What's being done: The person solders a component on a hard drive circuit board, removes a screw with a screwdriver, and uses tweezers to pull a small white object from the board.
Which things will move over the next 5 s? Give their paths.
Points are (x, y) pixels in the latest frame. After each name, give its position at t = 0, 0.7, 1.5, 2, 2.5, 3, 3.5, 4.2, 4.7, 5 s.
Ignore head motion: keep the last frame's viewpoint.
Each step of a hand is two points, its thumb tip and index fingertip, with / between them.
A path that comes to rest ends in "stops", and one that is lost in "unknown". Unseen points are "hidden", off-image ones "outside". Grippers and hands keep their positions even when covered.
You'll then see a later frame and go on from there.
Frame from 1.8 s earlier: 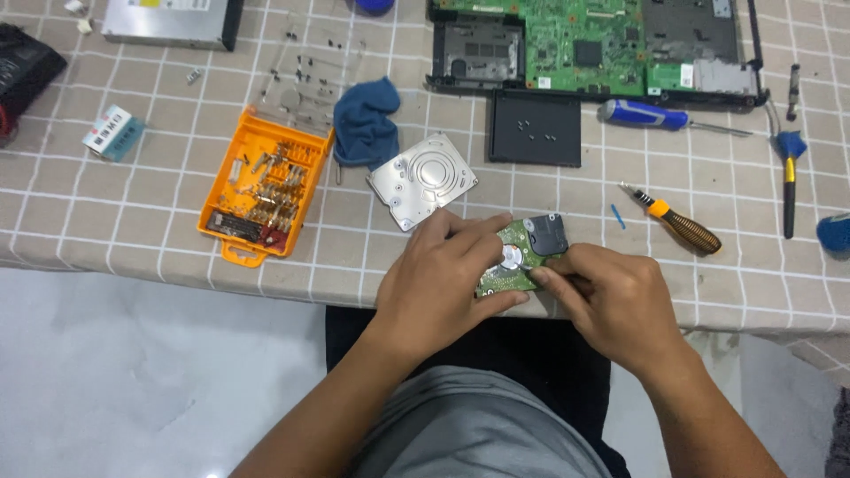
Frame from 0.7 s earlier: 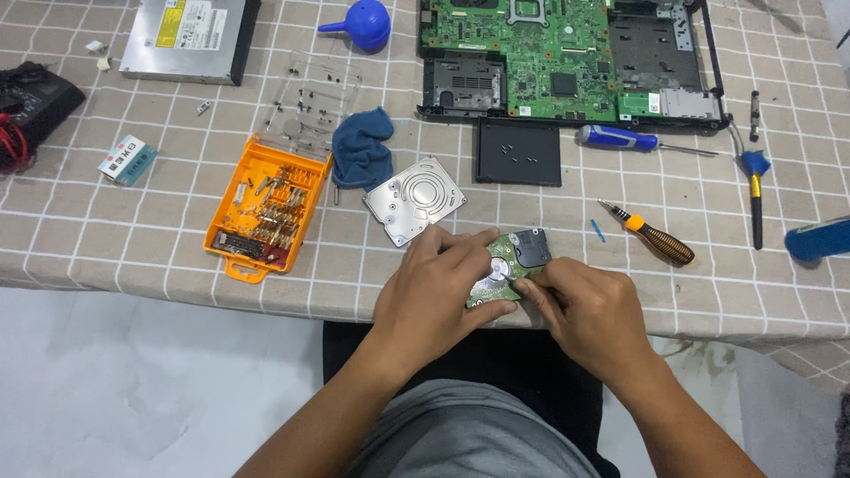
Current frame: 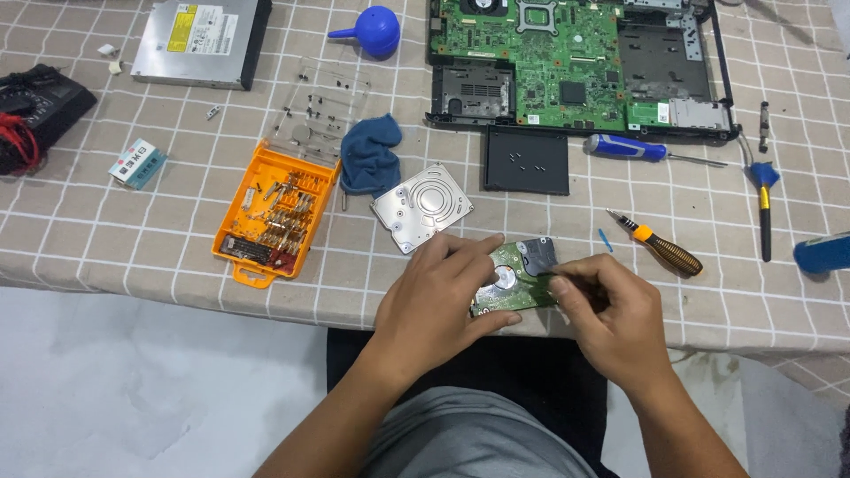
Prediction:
metal tweezers: (555, 276) (549, 291) (543, 272) (528, 276) (525, 274) (522, 272) (496, 280) (512, 295) (496, 283) (497, 278)
left hand: (509, 316)/(489, 286) (484, 285)/(496, 270) (504, 290)/(495, 241) (502, 292)/(492, 242) (506, 297)/(495, 248) stops
right hand: (551, 276)/(553, 273) (545, 298)/(547, 297) (543, 281)/(534, 266) (532, 282)/(531, 277) (523, 279)/(529, 276) (521, 280)/(508, 265) (520, 271)/(503, 256) (508, 266)/(503, 266) (510, 274)/(505, 261) (521, 274)/(509, 257)

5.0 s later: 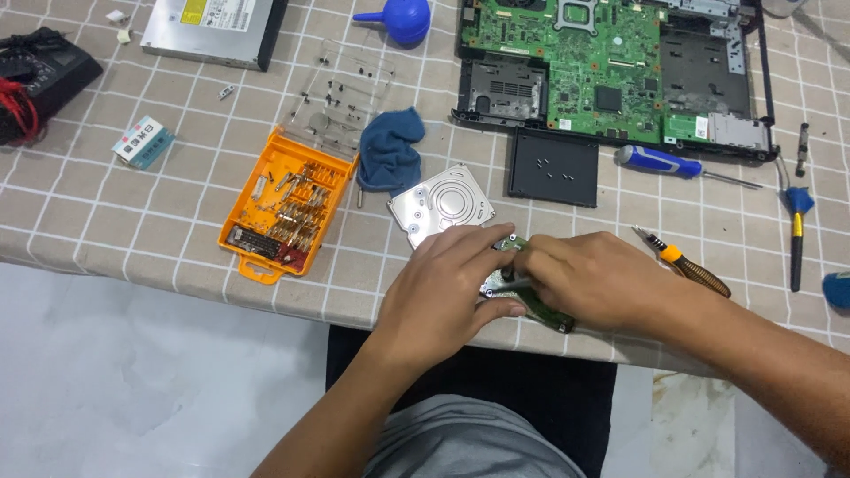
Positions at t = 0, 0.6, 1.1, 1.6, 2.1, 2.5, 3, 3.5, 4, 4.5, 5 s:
metal tweezers: (514, 288) (524, 303) (534, 277) (538, 278) (561, 274) (569, 278) (565, 279) (561, 274) (616, 267) (589, 278) (570, 281)
small white sticker scrap: hidden hidden hidden hidden hidden hidden hidden (536, 276) (567, 263) (598, 250) (598, 250)
left hand: (520, 313)/(517, 257) (513, 310)/(514, 252) (521, 312)/(516, 253) (521, 311)/(517, 255) (523, 311)/(517, 254) (525, 309)/(518, 257) (524, 311)/(517, 249) (523, 311)/(517, 233) (527, 307)/(524, 252) stops
right hand: (540, 285)/(528, 267) (532, 278)/(528, 273) (541, 284)/(535, 268) (537, 280)/(535, 274) (547, 273)/(552, 272) (552, 277)/(558, 276) (547, 284)/(530, 257) (553, 268)/(542, 266) (591, 258)/(586, 250) (577, 282)/(581, 277) (567, 285)/(566, 278)

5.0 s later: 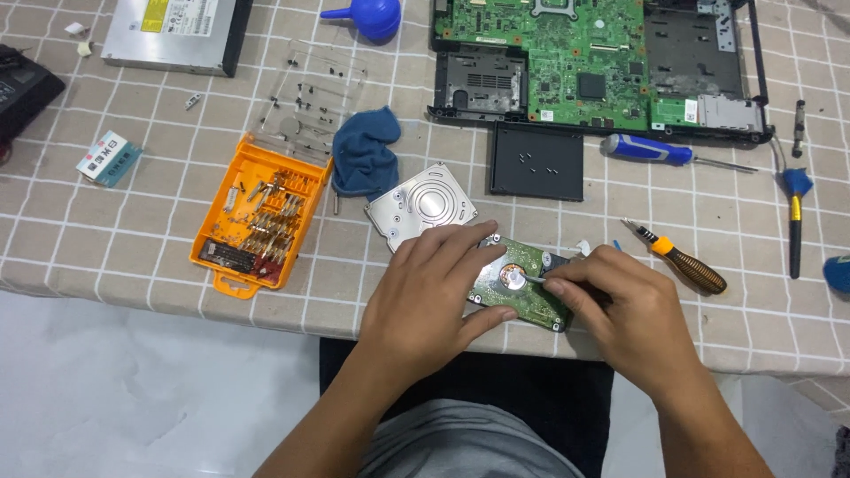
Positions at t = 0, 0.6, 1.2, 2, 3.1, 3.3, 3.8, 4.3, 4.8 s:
hard drive with green circuit board: (519, 281) (518, 281) (520, 282) (610, 36) (534, 80) (533, 80) (535, 84) (537, 72) (534, 77)
metal tweezers: (552, 283) (557, 279) (579, 263) hidden (574, 89) (576, 86) (567, 94) stops
left hand: (512, 314)/(500, 249) (510, 313)/(504, 252) (514, 323)/(507, 238) (585, 81)/(597, 65) (487, 45)/(535, 14) (492, 44)/(539, 15) (498, 50)/(544, 22) (571, 93)/(541, 18) (570, 86)/(546, 23)
right hand: (550, 287)/(549, 279) (546, 284)/(549, 278) (557, 273)/(564, 239) (710, 30)/(676, 35) (589, 88)/(590, 86) (594, 85)/(592, 85) (579, 96)/(583, 89) (584, 95)/(589, 87) (587, 99)/(590, 94)

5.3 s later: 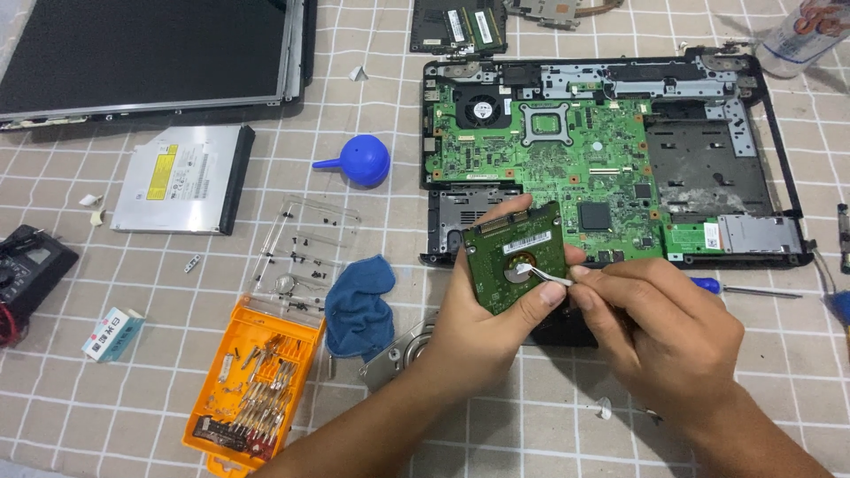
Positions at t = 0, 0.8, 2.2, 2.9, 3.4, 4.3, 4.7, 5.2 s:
hard drive with green circuit board: (519, 268) (517, 268) (524, 277) (531, 278) (533, 281) (538, 285) (538, 286) (538, 295)
metal tweezers: (560, 280) (558, 280) (571, 289) (569, 293) (568, 294) (574, 299) (572, 297) (615, 310)
left hand: (557, 287)/(530, 206) (555, 286)/(527, 209) (561, 292)/(563, 265) (569, 298)/(576, 268) (567, 299)/(571, 274) (570, 308)/(565, 271) (576, 308)/(572, 269) (578, 358)/(529, 249)
right hand: (581, 286)/(580, 280) (574, 287)/(577, 285) (575, 292)/(594, 319) (583, 290)/(607, 322) (581, 292)/(601, 325) (584, 295)/(610, 330) (593, 290)/(610, 320) (554, 316)/(564, 284)

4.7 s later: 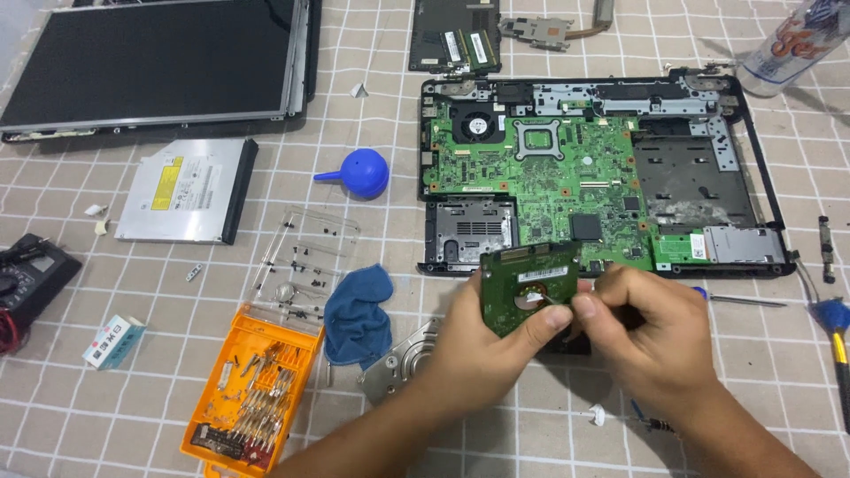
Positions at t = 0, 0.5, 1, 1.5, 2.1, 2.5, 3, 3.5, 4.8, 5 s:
hard drive with green circuit board: (530, 292) (529, 300) (533, 303) (555, 335) (558, 332) (564, 345) (561, 345) (548, 332) (578, 327) (581, 329)
metal tweezers: (563, 304) (604, 316) (609, 316) (615, 308) (609, 325) (608, 330) (603, 333) (604, 332) (616, 358) (623, 360)
left hand: (566, 313)/(562, 276) (567, 360)/(520, 256) (571, 363)/(525, 261) (591, 373)/(550, 287) (582, 366)/(550, 282) (586, 372)/(563, 294) (599, 386)/(559, 295) (591, 391)/(546, 292) (584, 364)/(565, 313) (584, 372)/(562, 315)
right hand: (583, 297)/(599, 326) (546, 322)/(555, 291) (546, 328)/(550, 302) (562, 324)/(565, 321) (565, 324)/(567, 321) (567, 334)/(570, 336) (569, 340)/(574, 346) (565, 334)/(565, 312) (597, 318)/(593, 337) (603, 321)/(593, 329)

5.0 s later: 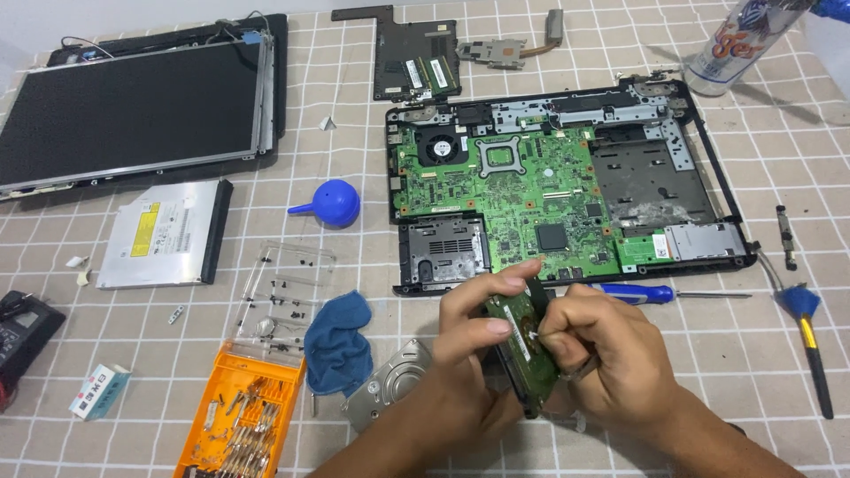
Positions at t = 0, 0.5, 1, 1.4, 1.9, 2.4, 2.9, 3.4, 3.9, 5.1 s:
hard drive with green circuit board: (523, 345) (522, 342) (516, 326) (494, 312) (460, 311) (478, 321) (497, 320) (495, 318) (509, 319) (480, 303)
metal tweezers: (582, 368) (599, 366) (605, 365) (690, 323) (568, 361) (518, 321) (521, 323) (521, 317) (550, 304) (537, 312)
left hand: (531, 386)/(502, 334) (549, 399)/(492, 350) (552, 376)/(474, 353) (512, 360)/(429, 322) (400, 280)/(463, 234) (434, 294)/(494, 248) (443, 288)/(465, 300) (445, 289)/(491, 268) (454, 287)/(501, 280) (484, 306)/(477, 254)
right hand: (559, 332)/(554, 340) (551, 340)/(545, 320) (550, 337)/(541, 327) (639, 284)/(621, 320) (523, 390)/(541, 326) (528, 328)/(531, 314) (527, 327)/(543, 329) (530, 325)/(543, 325) (547, 309)/(554, 305) (533, 314)/(535, 308)

